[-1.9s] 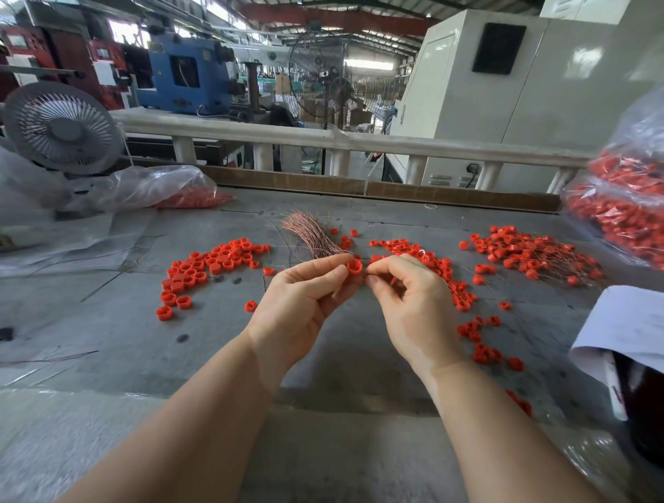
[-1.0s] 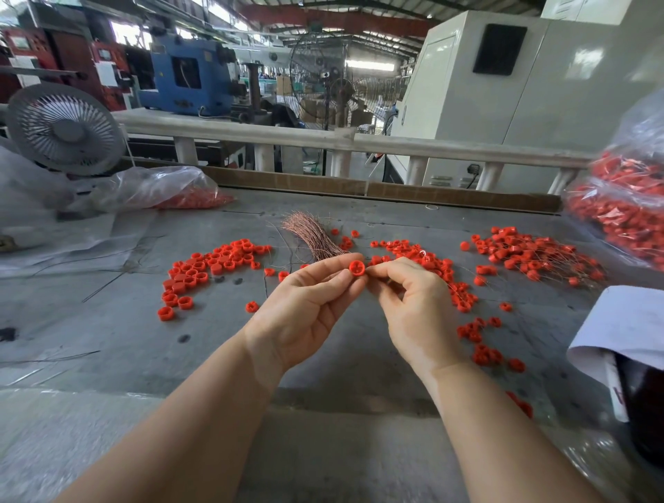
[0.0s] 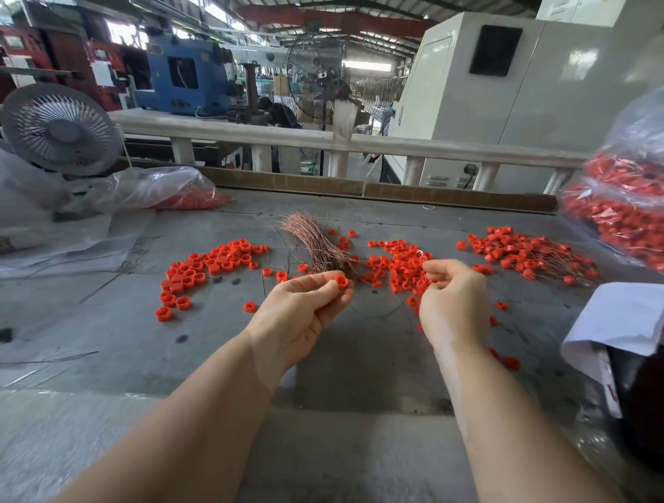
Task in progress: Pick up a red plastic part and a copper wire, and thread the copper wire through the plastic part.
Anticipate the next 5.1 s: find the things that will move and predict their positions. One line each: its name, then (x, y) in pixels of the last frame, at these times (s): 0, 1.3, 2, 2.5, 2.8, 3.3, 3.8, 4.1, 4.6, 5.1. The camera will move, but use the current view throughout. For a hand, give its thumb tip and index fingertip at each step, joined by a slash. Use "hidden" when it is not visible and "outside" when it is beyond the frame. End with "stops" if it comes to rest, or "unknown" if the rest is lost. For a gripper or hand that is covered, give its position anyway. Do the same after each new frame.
red plastic cap: (341, 281) (354, 274) (357, 278) (355, 276) (357, 275) stops
thin copper wire: (388, 310) (382, 306) (383, 312) (381, 311) (379, 310) (375, 303) stops
small red plastic insert: hidden hidden (426, 278) (383, 266) (375, 265) (368, 270) (368, 271) (368, 267) (369, 263) (371, 260)
left hand: (339, 286)/(347, 278) (352, 279)/(363, 267) (353, 283)/(364, 272) (352, 281)/(363, 270) (352, 280)/(364, 269) (352, 276)/(361, 265) stops
right hand: (447, 291)/(423, 261) (418, 297)/(405, 291) (424, 302)/(408, 293) (386, 263)/(378, 262) (377, 266)/(375, 260) (363, 280)/(368, 261) (361, 280)/(367, 264) (359, 275)/(367, 261) (368, 263)/(365, 255) (366, 263)/(368, 261)

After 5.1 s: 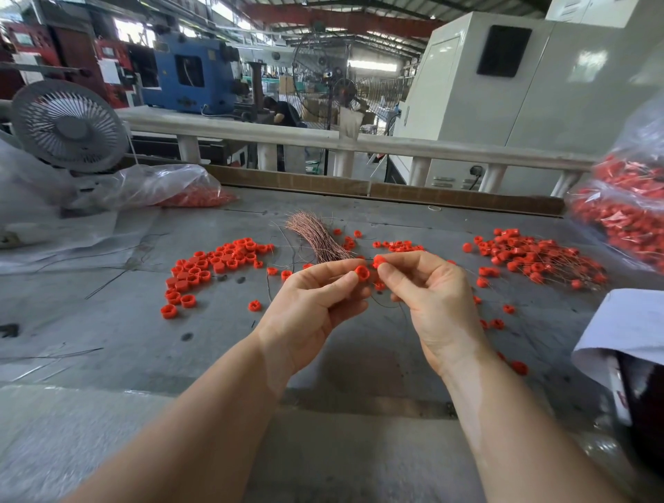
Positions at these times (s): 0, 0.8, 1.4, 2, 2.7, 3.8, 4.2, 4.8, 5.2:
small red plastic insert: (379, 261) (376, 264) (383, 260) (369, 272) stops
right hand: (373, 264)/(375, 263) (371, 268)/(372, 262) (382, 265)/(382, 263) (375, 274)/(369, 272) (370, 273)/(367, 274) stops

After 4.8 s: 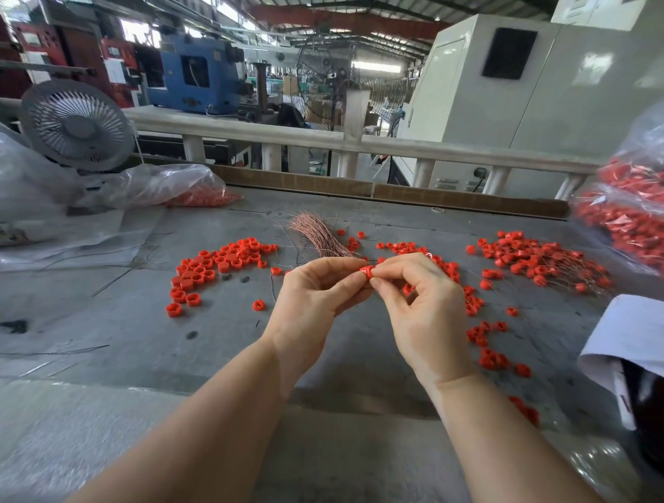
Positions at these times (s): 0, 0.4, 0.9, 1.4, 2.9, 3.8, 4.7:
red plastic cap: (366, 271) (367, 273) (366, 274) (368, 273) (368, 278) (375, 281) (352, 269)
left hand: (367, 276)/(374, 267) (367, 278)/(373, 267) (363, 278)/(367, 271) (364, 280)/(372, 269) (362, 280)/(373, 276) (365, 277)/(382, 281) (351, 266)/(366, 265)
right hand: (374, 275)/(371, 273) (373, 278)/(369, 276) (369, 278)/(366, 279) (374, 275)/(370, 275) (360, 290)/(366, 279) (372, 284)/(379, 287) (382, 278)/(377, 270)

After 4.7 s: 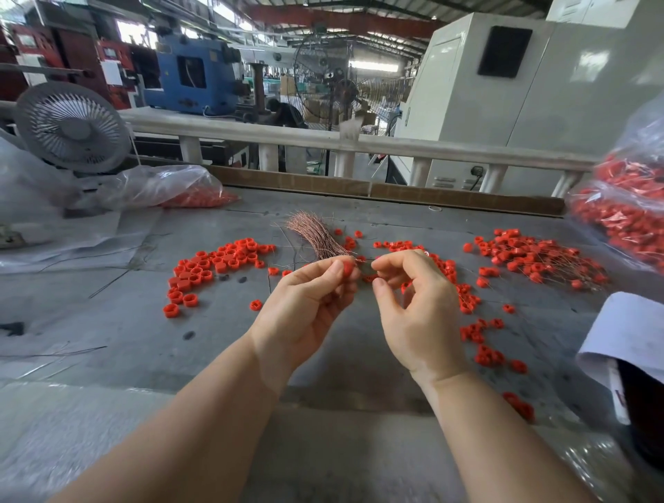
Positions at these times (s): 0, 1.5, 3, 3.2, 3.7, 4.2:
red plastic cap: (347, 268) (349, 266) (357, 282) (355, 288) (348, 300) (355, 317)
thin copper wire: (366, 273) (372, 266) (400, 300) (400, 303) stops
left hand: (346, 265)/(360, 264) (346, 264)/(360, 261) (362, 288)/(365, 272) (356, 283)/(358, 276) (351, 312)/(358, 281) (360, 313)/(357, 290)
right hand: (377, 277)/(372, 269) (392, 271)/(384, 265) (431, 273)/(423, 266) (430, 278)/(422, 272) (419, 286)/(411, 281) (419, 306)/(420, 281)

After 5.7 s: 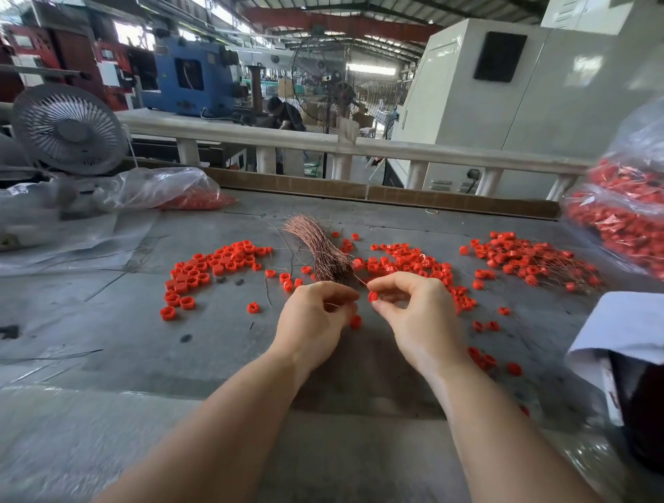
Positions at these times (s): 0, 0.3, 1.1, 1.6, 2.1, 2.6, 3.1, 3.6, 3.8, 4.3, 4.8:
small red plastic piece: (372, 296) (356, 306) hidden hidden hidden hidden (367, 337) stops
red plastic cap: (284, 277) (284, 277) (284, 277) (284, 277) hidden hidden hidden (325, 305) (325, 303) (330, 301) (360, 317)
left hand: (352, 300)/(361, 291) (346, 279)/(361, 285) (347, 294)/(355, 289) (336, 290)/(342, 282) (303, 280)/(312, 267) (290, 293)/(309, 265) (297, 281)/(309, 264) (321, 296)/(336, 271) (321, 294)/(330, 270) (326, 292)/(338, 279) (360, 312)/(377, 300)
right hand: (373, 299)/(363, 287) (360, 306)/(346, 296) (458, 274)/(457, 270) (420, 287)/(418, 285) (367, 306)/(364, 303) (363, 314)/(358, 308) (377, 300)/(372, 297) (395, 295)/(386, 292) (392, 298)/(383, 294) (391, 296)/(379, 293) (375, 304)/(355, 291)

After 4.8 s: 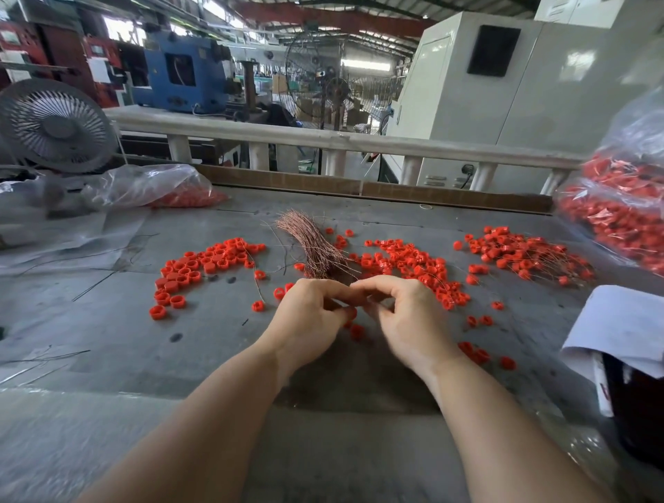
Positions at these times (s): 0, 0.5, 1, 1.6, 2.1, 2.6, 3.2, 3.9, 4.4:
red plastic cap: (350, 312) (347, 295) (344, 291) (348, 276) (347, 276) (345, 273) (348, 274) (352, 275) (353, 273)
thin copper wire: (348, 274) (357, 267) (397, 265) (390, 266) (385, 291) (366, 272) (360, 275) stops
left hand: (350, 307)/(368, 295) (347, 295)/(356, 282) (341, 292)/(352, 280) (347, 287)/(356, 266) (351, 288)/(352, 267) (346, 281)/(353, 262) (351, 290)/(353, 267) (349, 288)/(357, 268) (348, 284)/(359, 267)
right hand: (366, 299)/(346, 285) (381, 270)/(370, 257) (461, 254)/(449, 231) (418, 246)/(414, 248) (392, 259)/(387, 260) (376, 268)/(373, 270) (365, 275)/(362, 277) stops

